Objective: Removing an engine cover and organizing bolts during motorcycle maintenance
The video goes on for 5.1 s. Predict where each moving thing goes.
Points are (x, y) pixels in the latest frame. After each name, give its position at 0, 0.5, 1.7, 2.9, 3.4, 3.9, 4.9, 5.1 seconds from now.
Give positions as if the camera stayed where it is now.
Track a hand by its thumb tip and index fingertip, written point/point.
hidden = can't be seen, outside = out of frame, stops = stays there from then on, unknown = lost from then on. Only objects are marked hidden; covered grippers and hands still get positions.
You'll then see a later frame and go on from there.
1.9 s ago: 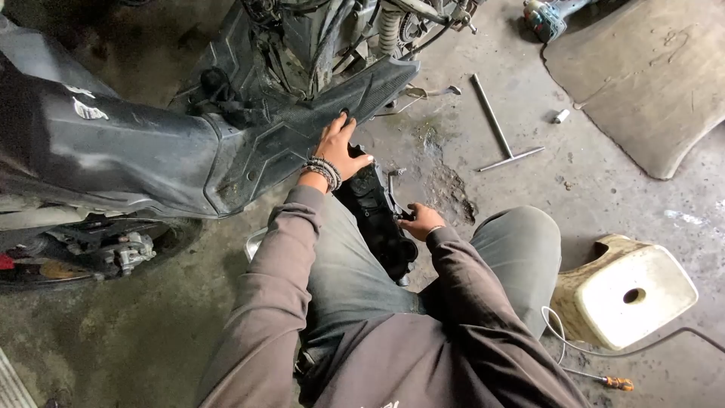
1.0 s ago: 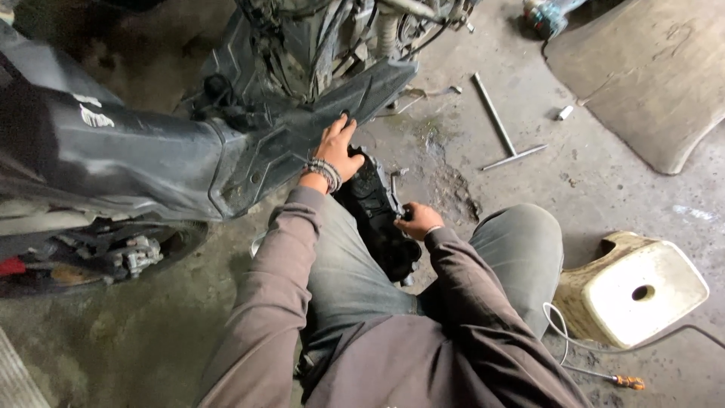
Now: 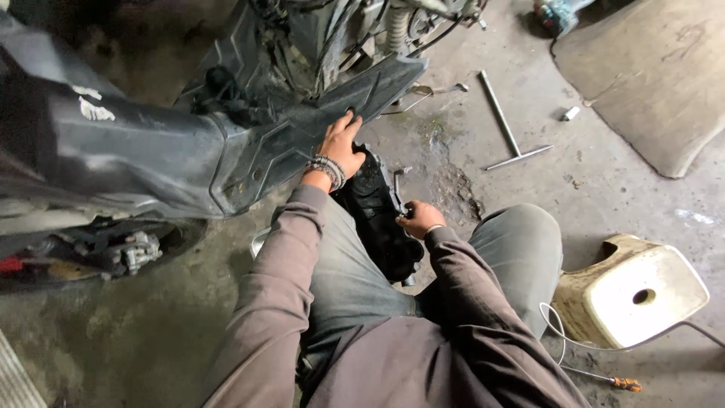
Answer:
left hand: (360, 154)/(360, 119) (361, 156)/(359, 120) (361, 157)/(354, 118) (356, 159)/(354, 120) (355, 159)/(354, 120) (354, 158)/(352, 118) (360, 145)/(351, 116) (357, 139)/(351, 116)

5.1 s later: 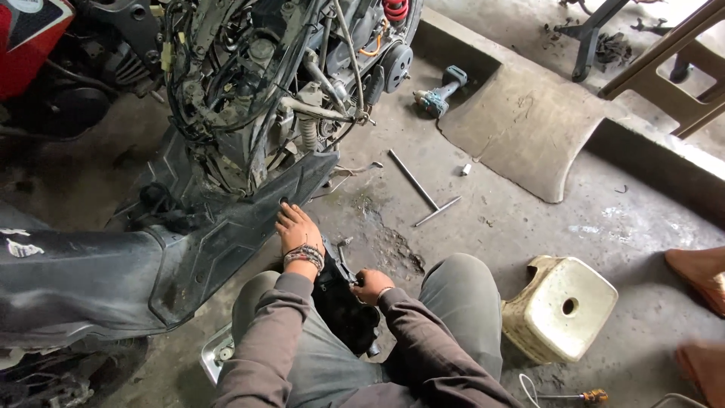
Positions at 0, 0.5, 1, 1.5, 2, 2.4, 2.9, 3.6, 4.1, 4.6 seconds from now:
left hand: (302, 225)/(293, 205) (304, 222)/(296, 205) (305, 225)/(296, 206) (306, 225)/(298, 206) (310, 228)/(300, 205) (312, 229)/(300, 205) (314, 232)/(300, 205) stops

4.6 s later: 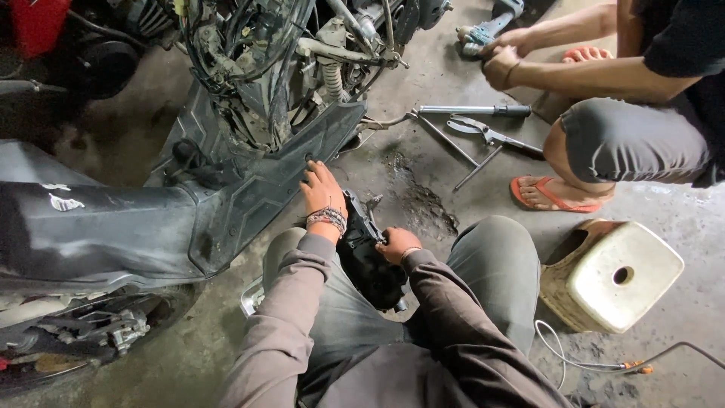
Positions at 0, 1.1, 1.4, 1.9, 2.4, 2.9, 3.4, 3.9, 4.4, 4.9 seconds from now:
left hand: (333, 195)/(318, 162) (333, 197)/(319, 163) (334, 194)/(318, 162) (335, 195)/(318, 162) (333, 196)/(318, 163) (334, 200)/(321, 168) (317, 231)/(299, 213) (270, 345)/(254, 339) (269, 370)/(257, 372) (282, 340)/(267, 337)
right hand: (377, 247)/(385, 239) (377, 247)/(385, 239) (377, 246)/(385, 238) (376, 246)/(384, 237) (377, 247)/(384, 238) (379, 250)/(387, 237) (357, 237)/(361, 218) (332, 182)/(337, 184) (297, 232)/(305, 236) (295, 264)/(299, 262)

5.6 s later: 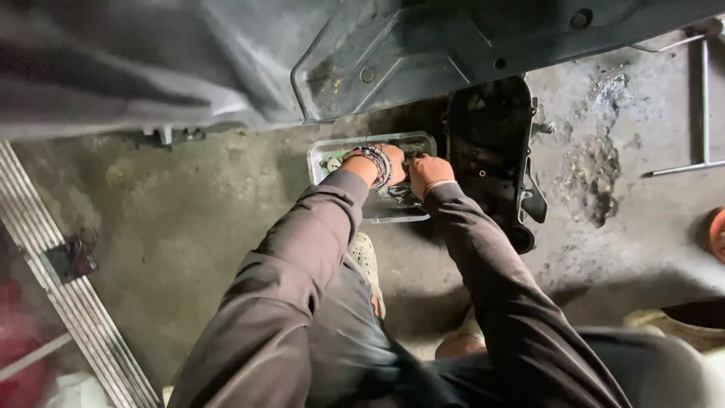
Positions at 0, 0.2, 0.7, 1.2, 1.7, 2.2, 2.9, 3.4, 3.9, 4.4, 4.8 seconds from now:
silver metal bolt: hidden hidden hidden hidden hidden hidden (567, 105) (514, 112) (433, 138) (433, 111) (439, 110)
left hand: (396, 165)/(385, 173) (393, 166)/(385, 174) (382, 162)/(368, 167) (386, 161)/(370, 166) (382, 163)/(367, 167) (391, 157)/(388, 143) (543, 97)/(551, 87) (507, 96)/(504, 101) (438, 121)/(441, 122) (439, 121)/(441, 112) (434, 124)/(443, 105)
right hand: (418, 168)/(418, 172) (416, 171)/(419, 175) (422, 184)/(430, 179) (411, 182)/(417, 180) (403, 178)/(404, 178) (404, 162)/(411, 157) (575, 99)/(571, 95) (526, 136)/(521, 136) (429, 177)/(430, 177) (413, 169)/(418, 174) (413, 169)/(418, 172)

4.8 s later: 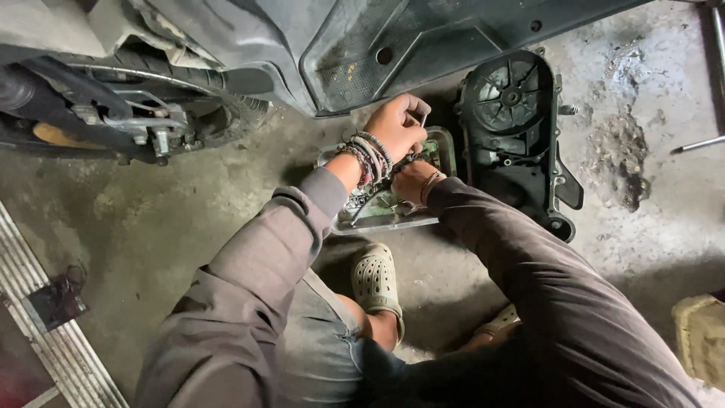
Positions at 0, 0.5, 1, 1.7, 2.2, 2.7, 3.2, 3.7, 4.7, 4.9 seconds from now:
silver metal bolt: (423, 120) (436, 113) (457, 107) (512, 102) outside outside outside outside outside hidden
silver metal bolt: hidden hidden hidden (537, 115) outside hidden hidden hidden hidden hidden
left hand: (419, 135)/(426, 115) (434, 127)/(442, 111) (457, 121)/(466, 107) (511, 101)/(513, 92) outside/(710, 39) outside outside outside outside outside
right hand: (404, 181)/(409, 184) (398, 187)/(406, 187) (403, 177)/(408, 182) (532, 113)/(531, 104) outside outside outside outside outside outside

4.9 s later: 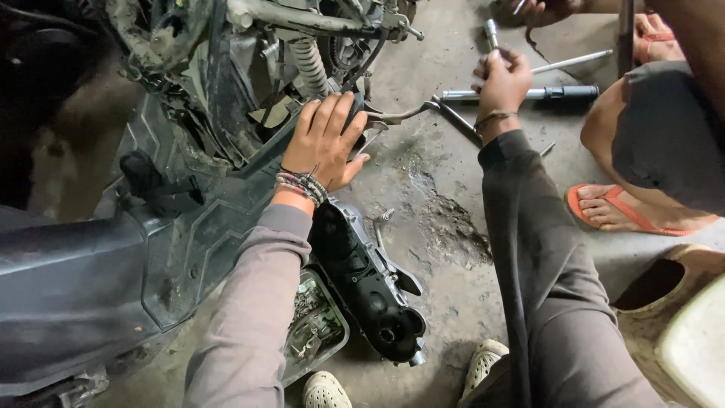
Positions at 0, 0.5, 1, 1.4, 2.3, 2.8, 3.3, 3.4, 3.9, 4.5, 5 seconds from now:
left hand: (362, 153)/(361, 109) (354, 156)/(344, 117) (324, 207)/(303, 165) stops
right hand: (495, 55)/(496, 49) (409, 183)/(417, 178) (397, 190)/(409, 182) (399, 189)/(410, 180) (400, 190)/(412, 183) (398, 192)/(408, 181) (400, 192)/(411, 183) (400, 191)/(411, 182) (400, 189)/(411, 177) (401, 190)/(413, 182) (401, 189)/(413, 184)

